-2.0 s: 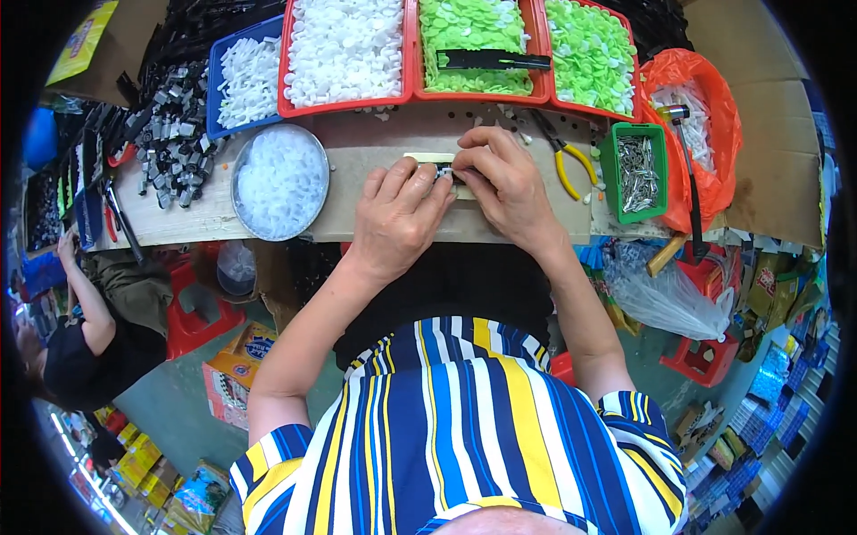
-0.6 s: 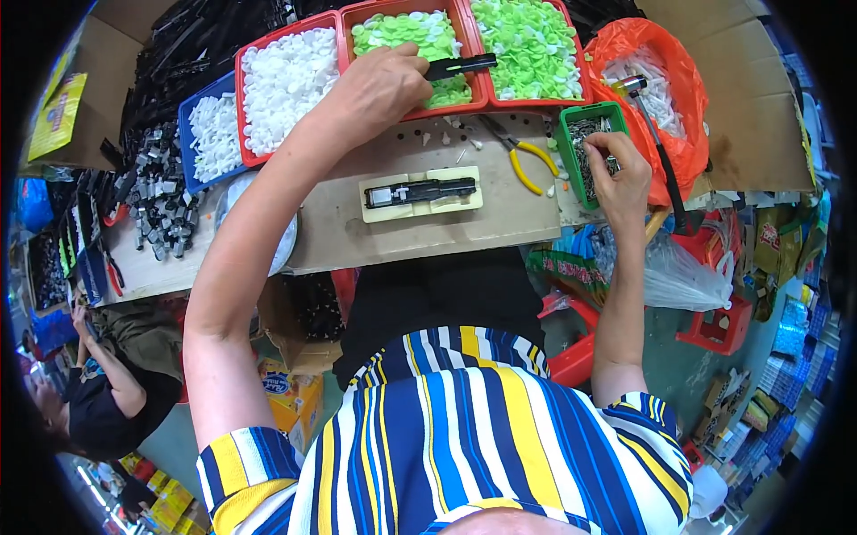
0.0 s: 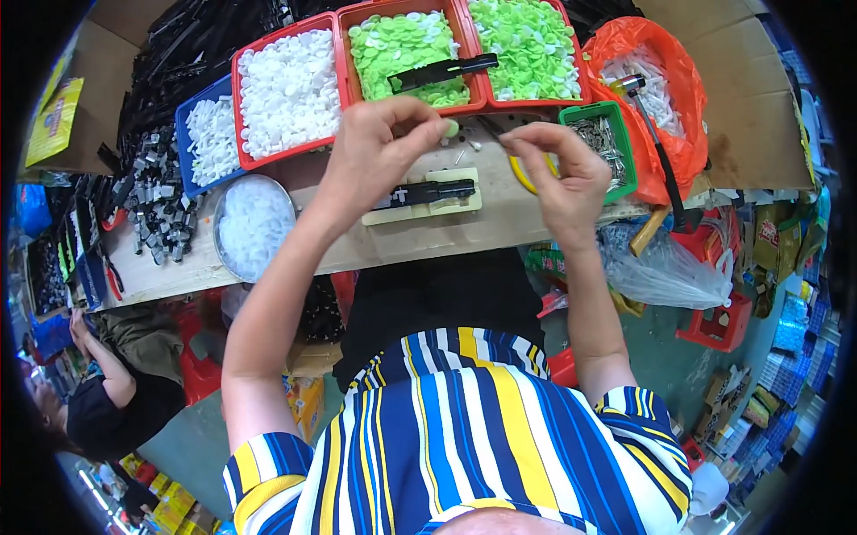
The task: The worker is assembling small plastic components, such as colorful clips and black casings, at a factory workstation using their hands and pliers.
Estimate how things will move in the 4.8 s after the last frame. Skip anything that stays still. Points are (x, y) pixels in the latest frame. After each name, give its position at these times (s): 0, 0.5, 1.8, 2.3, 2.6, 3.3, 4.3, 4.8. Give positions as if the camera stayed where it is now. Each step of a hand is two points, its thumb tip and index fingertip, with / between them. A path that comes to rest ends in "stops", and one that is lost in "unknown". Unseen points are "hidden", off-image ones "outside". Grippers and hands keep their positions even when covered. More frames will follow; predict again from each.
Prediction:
small green plastic piece: (450, 128) (458, 161) (443, 177) (422, 195) (417, 195) (413, 196) hidden hidden
thin metal pin: (497, 136) (466, 161) (446, 180) (424, 196) (418, 194) hidden hidden hidden
left hand: (442, 128)/(435, 130) (445, 164)/(440, 166) (430, 187)/(426, 180) (408, 207)/(407, 197) (401, 219)/(407, 203) (407, 222)/(410, 205) (414, 202)/(414, 191) (504, 82)/(506, 82)
right hand: (517, 144)/(514, 136) (469, 170)/(477, 158) (459, 186)/(468, 167) (434, 200)/(436, 189) (430, 192)/(431, 184) (425, 196)/(425, 190) (592, 153)/(596, 142) (589, 154)/(593, 150)

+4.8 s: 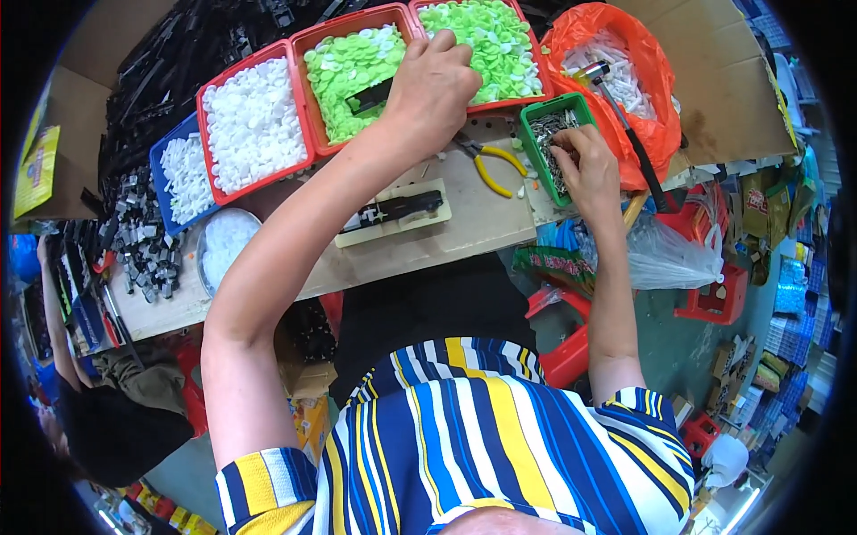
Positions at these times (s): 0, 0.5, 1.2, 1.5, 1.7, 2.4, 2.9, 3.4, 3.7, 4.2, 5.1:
small green plastic piece: hidden hidden (442, 140) (430, 155) (434, 157) (444, 167) (425, 178) (414, 196) (397, 212) (383, 212) (385, 208)
thin metal pin: hidden (556, 134) (454, 143) (441, 158) (455, 159) (454, 168) (434, 172) (418, 193) (403, 210) (388, 209) hidden
left hand: (461, 88)/(463, 88) (466, 76)/(467, 73) (435, 145)/(432, 143) (423, 166)/(419, 157) (425, 167)/(423, 162) (438, 172)/(438, 166) (415, 185)/(413, 175) (421, 217)/(408, 186) (403, 224)/(393, 198) (384, 236)/(374, 207) (390, 242)/(391, 219)
right hand: (557, 148)/(561, 144) (560, 137)/(563, 135) (457, 147)/(464, 135) (443, 165)/(451, 154) (452, 168)/(466, 157) (451, 172)/(462, 163) (445, 179)/(447, 165) (428, 203)/(426, 191) (416, 212)/(413, 201) (406, 209)/(403, 201) (411, 216)/(399, 202)

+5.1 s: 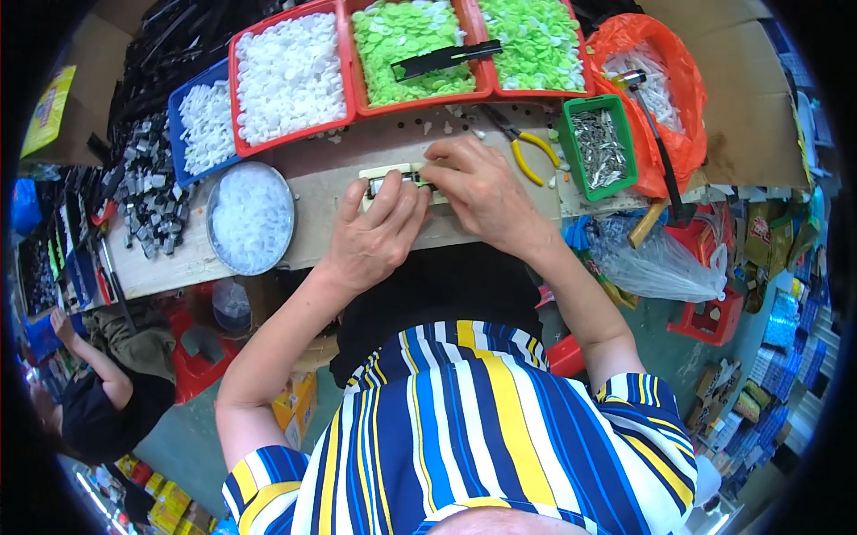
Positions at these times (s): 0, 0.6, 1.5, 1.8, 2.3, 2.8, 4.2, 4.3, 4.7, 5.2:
short white plastic piece: hidden hidden hidden hidden (216, 113) (195, 130) (364, 183) (371, 188) (380, 186) (406, 183)
long white plastic lever: hidden hidden hidden hidden hidden hidden (410, 192) (408, 194) (409, 187) (439, 186)
left hand: (415, 216)/(421, 193) (403, 214)/(413, 189) (211, 135)/(209, 122) (221, 117)/(220, 104) (214, 110)/(212, 107) (195, 139)/(194, 126) (349, 190)/(350, 176) (355, 191)/(356, 179) (361, 178)/(366, 176) (388, 181)/(394, 169)
right hand: (442, 191)/(432, 176) (590, 124)/(587, 112) (662, 91)/(667, 89) (660, 99)/(664, 94) (641, 91)/(646, 88) (627, 92)/(632, 88) (421, 197)/(418, 190) (420, 198)/(417, 192) (430, 216)/(425, 173) (450, 213)/(456, 178)

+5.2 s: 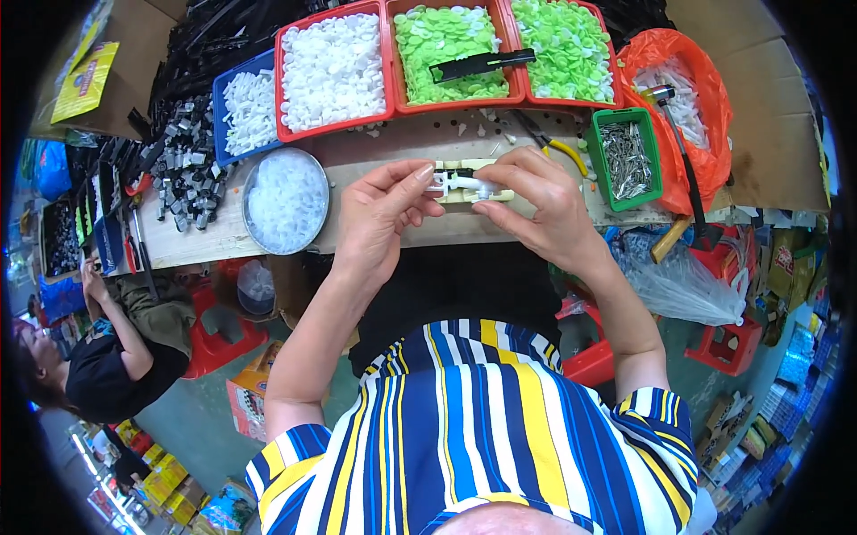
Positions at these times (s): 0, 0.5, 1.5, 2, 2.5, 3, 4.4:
long black plastic casing: (482, 63) (482, 63) (482, 63) (482, 63) (482, 65) (470, 131) (470, 177)
short white plastic piece: (439, 179) (439, 183) (461, 174) (467, 176) (465, 175) (465, 175) hidden
long white plastic lever: (470, 183) (472, 185) (488, 175) (487, 178) (493, 177) (493, 177) hidden
left hand: (422, 175)/(429, 165) (437, 192)/(436, 178) (453, 184)/(455, 165) (452, 188)/(456, 175) (450, 185)/(455, 168) (413, 126)/(428, 115) (452, 198)/(457, 177)
right hand: (479, 210)/(487, 177) (487, 210)/(487, 179) (500, 195)/(498, 172) (503, 185)/(502, 174) (508, 71)/(509, 54) (499, 143)/(494, 119) (475, 188)/(476, 159)

